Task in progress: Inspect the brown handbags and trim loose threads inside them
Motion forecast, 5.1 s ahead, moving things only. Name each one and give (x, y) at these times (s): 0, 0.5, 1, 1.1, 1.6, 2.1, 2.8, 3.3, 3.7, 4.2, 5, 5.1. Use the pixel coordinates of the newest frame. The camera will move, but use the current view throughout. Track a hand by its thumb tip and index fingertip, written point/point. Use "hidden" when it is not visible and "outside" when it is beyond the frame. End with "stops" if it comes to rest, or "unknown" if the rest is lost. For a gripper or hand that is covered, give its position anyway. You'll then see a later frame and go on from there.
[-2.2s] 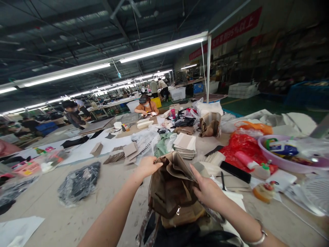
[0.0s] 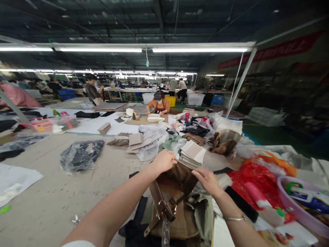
left hand: (176, 163)/(172, 163) (176, 163)/(172, 163) (178, 163)/(174, 164) (178, 163)/(174, 164) (177, 162)/(173, 162) (171, 160)/(169, 161) (172, 158)/(170, 160) (171, 159)/(168, 161) (156, 165)/(162, 150) (173, 167)/(178, 159) (175, 164)/(175, 164) (175, 164)/(175, 164)
right hand: (194, 172)/(191, 174) (186, 173)/(185, 164) (186, 168)/(190, 176) (186, 169)/(190, 177) (179, 166)/(183, 170) (181, 165)/(186, 171) (180, 170)/(181, 163) (173, 162)/(179, 165) (176, 162)/(182, 166) (180, 169)/(185, 175) stops

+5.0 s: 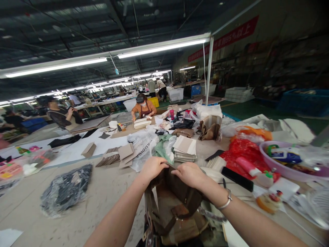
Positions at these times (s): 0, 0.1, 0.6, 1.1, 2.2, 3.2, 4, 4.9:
left hand: (167, 166)/(168, 166) (167, 166)/(168, 166) (168, 165)/(167, 165) (161, 173)/(165, 165) (166, 168)/(166, 168) (162, 167)/(163, 168) (160, 170)/(160, 170) (162, 170)/(164, 168)
right hand: (172, 171)/(180, 175) (172, 171)/(180, 175) (169, 175)/(175, 171) (169, 166)/(173, 169) (173, 168)/(177, 170) (168, 167)/(171, 169) (169, 166)/(173, 170) (170, 171)/(166, 168)

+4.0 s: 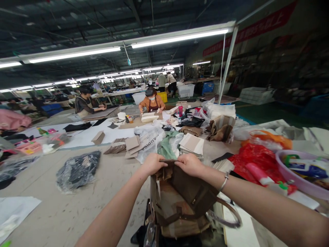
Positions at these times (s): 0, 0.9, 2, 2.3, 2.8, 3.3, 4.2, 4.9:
brown handbag: (182, 193) (183, 196) (180, 197) (184, 197) (186, 196) (177, 198) (179, 197) (180, 196)
left hand: (166, 166)/(166, 165) (168, 165)/(171, 164) (165, 167)/(167, 162) (165, 162)/(165, 164) (166, 161)/(166, 165) (164, 170)/(165, 157) (164, 159)/(163, 162) (163, 163)/(161, 160)
right hand: (176, 163)/(179, 167) (177, 168)/(173, 164) (171, 165)/(176, 165) (173, 163)/(177, 164) (176, 168)/(172, 155) (171, 162)/(173, 163) (172, 159)/(176, 161) (167, 159)/(170, 160)

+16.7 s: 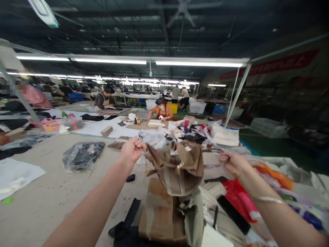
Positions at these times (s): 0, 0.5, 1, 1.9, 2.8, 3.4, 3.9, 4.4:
brown handbag: (177, 168) (168, 170) (168, 195) (169, 197) (168, 198) (169, 195) stops
left hand: (138, 137)/(136, 139) (125, 148)/(130, 152) (141, 210)/(138, 186) (146, 190)/(147, 180) (147, 186)/(148, 181) (147, 185)/(148, 181) (149, 189)/(149, 181) (146, 184)/(148, 181)

